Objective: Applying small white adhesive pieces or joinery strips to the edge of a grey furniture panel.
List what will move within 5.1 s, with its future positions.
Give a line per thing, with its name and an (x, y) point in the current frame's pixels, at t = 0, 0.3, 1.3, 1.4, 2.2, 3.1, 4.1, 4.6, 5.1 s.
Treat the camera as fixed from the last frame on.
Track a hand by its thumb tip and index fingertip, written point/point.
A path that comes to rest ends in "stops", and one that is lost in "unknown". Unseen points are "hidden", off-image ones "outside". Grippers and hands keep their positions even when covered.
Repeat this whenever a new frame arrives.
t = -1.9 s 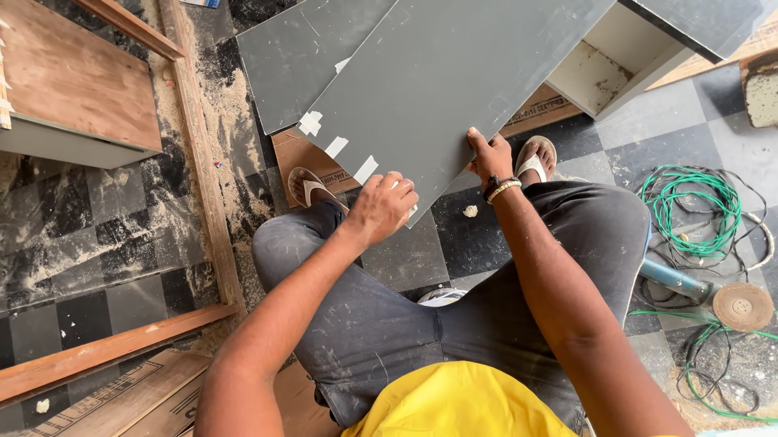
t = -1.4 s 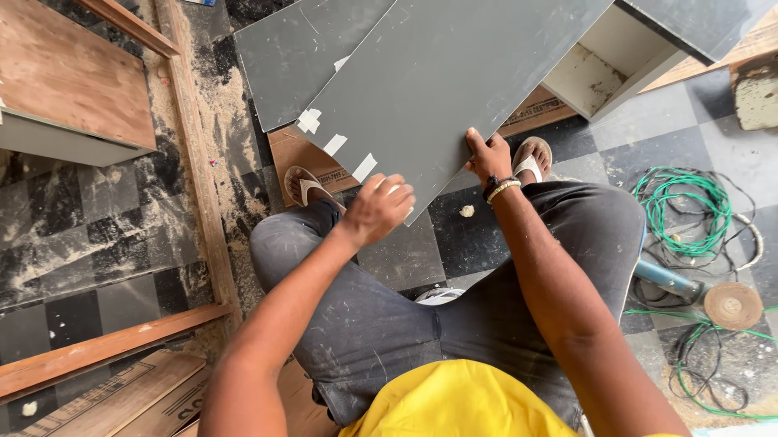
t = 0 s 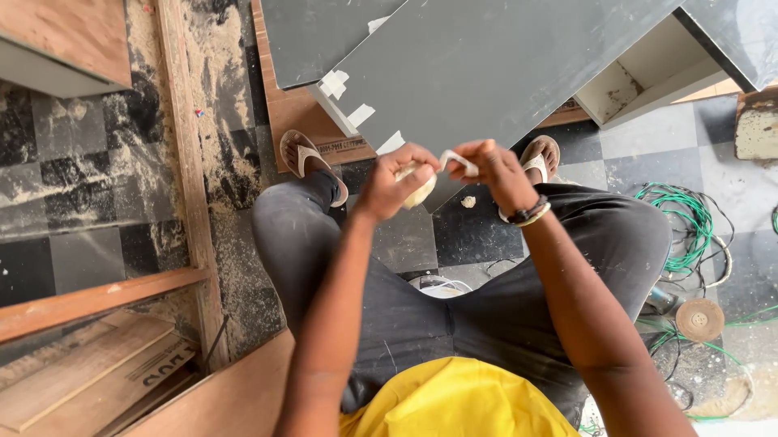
ball of crumpled masking tape: (418, 187) (417, 191) (449, 171) (465, 185) (378, 182) (405, 191) stops
white tape strip: (458, 160) (462, 162) (429, 146) (431, 177) hidden hidden hidden hidden hidden
left hand: (432, 178)/(438, 180) (436, 183)/(437, 176) (398, 176)/(412, 140) (388, 170)/(407, 138) (370, 157)/(371, 158) (400, 165)/(404, 158) (400, 164)/(404, 157) (401, 165)/(404, 160) (406, 167)/(400, 161)
right hand: (489, 143)/(459, 149) (471, 158)/(466, 161) (461, 180)/(454, 153) (478, 174)/(459, 163) (433, 175)/(434, 167) (430, 176)/(430, 171) (428, 167)/(433, 163) (438, 174)/(437, 163) (425, 186)/(428, 184)

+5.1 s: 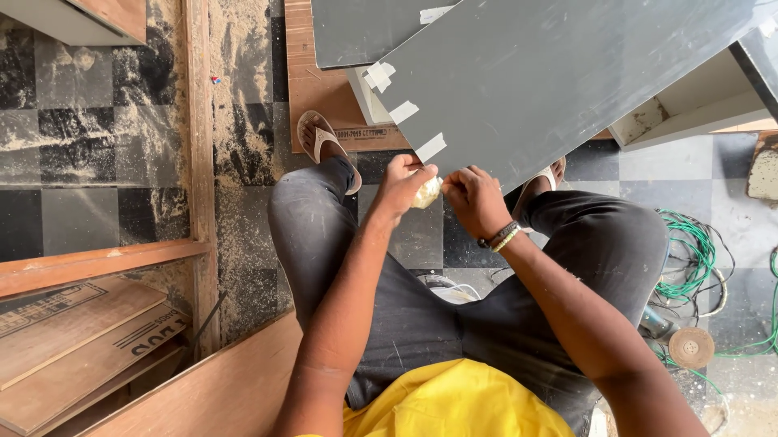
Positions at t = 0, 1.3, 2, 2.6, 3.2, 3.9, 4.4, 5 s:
long grey furniture panel: (541, 73) (541, 73) (541, 73) (541, 73) (541, 73) (560, 79) (581, 87) (583, 88)
ball of crumpled masking tape: (427, 192) (413, 188) (436, 181) (443, 186) (455, 183) (439, 183) (453, 200) (417, 187)
white tape strip: (441, 182) hidden (472, 160) (467, 166) hidden hidden hidden hidden
white tape strip: (430, 147) (430, 147) (430, 147) (430, 147) (430, 147) (447, 152) (465, 172) (464, 175)
left hand: (431, 165)/(422, 158) (423, 189)/(414, 188) (466, 177)/(450, 172) (425, 152)/(453, 151) (474, 194)/(463, 146) (455, 158)/(449, 162) (469, 188)/(459, 191) (446, 170)/(429, 174)
right hand: (449, 187)/(451, 185) (481, 201)/(478, 193) (469, 180)/(470, 179) (460, 181)/(460, 172) (485, 175)/(464, 165) (468, 147)/(469, 139) (488, 171)/(487, 159) (482, 174)/(480, 173)

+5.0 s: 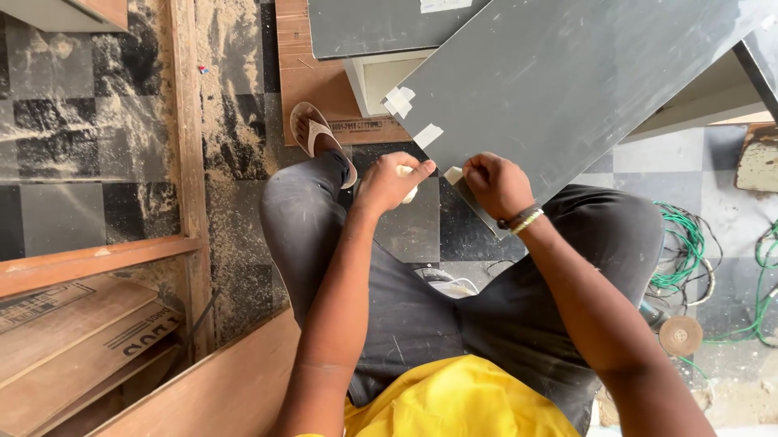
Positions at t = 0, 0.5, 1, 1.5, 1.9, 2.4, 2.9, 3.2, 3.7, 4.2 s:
long grey furniture panel: (571, 85) (568, 88) (568, 88) (568, 88) (568, 88) (568, 88) (569, 83) (567, 82) (575, 82) (586, 75)
ball of crumpled masking tape: (406, 185) (397, 191) (389, 197) (419, 199) (428, 190) (451, 182) (406, 164) (428, 175) stops
white tape strip: (453, 175) (439, 190) (415, 184) (474, 165) (437, 177) hidden hidden hidden hidden hidden
white tape strip: (428, 135) (428, 135) (428, 135) (428, 135) (428, 135) (428, 135) (395, 155) (394, 150) (403, 152) (412, 154)
left hand: (435, 167)/(418, 171) (438, 193)/(431, 188) (414, 178)/(397, 181) (437, 173)/(437, 179) (412, 153)/(435, 143) (471, 205)/(470, 153) (405, 138)/(401, 130) (435, 155)/(434, 148) stops
right hand: (471, 171)/(469, 170) (410, 253)/(423, 205) (437, 206)/(437, 191) (478, 161)/(474, 159) (432, 203)/(435, 170) (485, 171)/(464, 161) (452, 144)/(446, 130) (445, 144)/(442, 134) (443, 135)/(441, 132) (445, 142)/(444, 135)

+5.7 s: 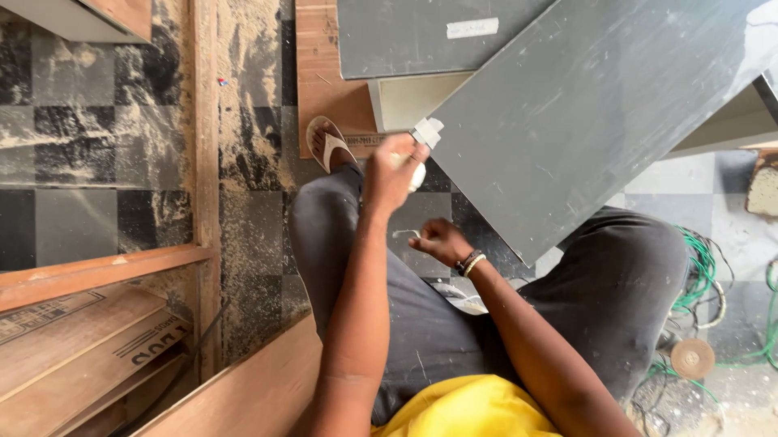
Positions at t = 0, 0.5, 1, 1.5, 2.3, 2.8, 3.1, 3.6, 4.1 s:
long grey furniture panel: (598, 103) (598, 103) (598, 103) (598, 103) (594, 104) (595, 103) (587, 96) (580, 86) (597, 87)
ball of crumpled masking tape: (415, 175) (434, 183) (423, 181) (402, 163) (443, 196) (444, 194) (449, 193) hidden hidden
white tape strip: (407, 233) (473, 191) (445, 193) hidden hidden hidden hidden hidden hidden
white tape strip: (427, 135) (427, 135) (427, 135) (427, 135) (421, 140) (419, 140) (411, 137) (390, 144) (358, 156)
left hand: (428, 151)/(418, 145) (447, 167)/(448, 145) (446, 170)/(447, 161) (391, 133)/(401, 123) (454, 171)/(445, 171) (456, 170)/(446, 167) (458, 171)/(446, 166) (457, 167)/(444, 165) (449, 171)/(423, 149)
right hand: (412, 243)/(426, 239) (476, 201)/(462, 212) (460, 194)/(455, 208) (452, 149)/(454, 138) (438, 143)/(445, 139) (441, 140)/(447, 137) (425, 105)/(429, 106) (404, 129)/(409, 129) (388, 157)/(372, 147)

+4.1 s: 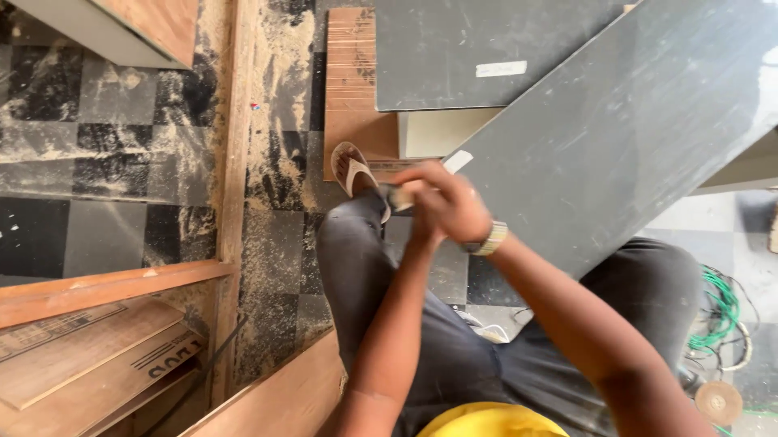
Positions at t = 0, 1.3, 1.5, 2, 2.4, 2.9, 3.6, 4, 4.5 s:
long grey furniture panel: (626, 125) (626, 125) (626, 125) (610, 133) stops
ball of crumpled masking tape: hidden (473, 208) (440, 194) (411, 186) (412, 178) (415, 175) stops
left hand: (469, 200)/(444, 177) (499, 214)/(484, 179) (442, 181)/(439, 174) (368, 183)/(397, 169) (413, 162)/(404, 165) (394, 164)/(398, 161) stops
right hand: (418, 188)/(402, 178) (498, 205)/(474, 210) (472, 193)/(470, 190) (452, 185)/(465, 150) (451, 183)/(465, 158) (451, 182)/(464, 151) (451, 182)/(461, 148) (450, 182)/(461, 147) (449, 181)/(466, 157)

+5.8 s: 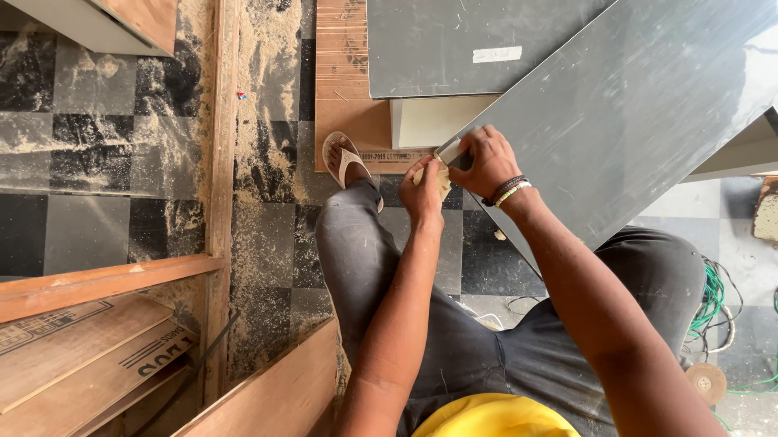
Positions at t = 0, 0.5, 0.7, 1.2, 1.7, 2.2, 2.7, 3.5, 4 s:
ball of crumpled masking tape: (436, 178) (440, 180) (442, 182) (441, 181) (443, 181) (441, 180) (427, 173) (410, 169) (414, 169)
left hand: (433, 161)/(431, 157) (438, 160)/(437, 158) (440, 160)/(439, 156) (438, 160)/(438, 156) (439, 160)/(438, 155) (437, 158)/(437, 155) (423, 152)/(420, 152) (398, 150)/(397, 147) (400, 151)/(400, 145)
right hand: (454, 171)/(465, 154) (462, 151)/(464, 137) (463, 147)/(464, 141) (466, 144)/(462, 137) (461, 148)/(464, 138) (458, 136)/(462, 133) (465, 132)/(471, 125) (423, 186)/(426, 166) (426, 197)/(443, 159)

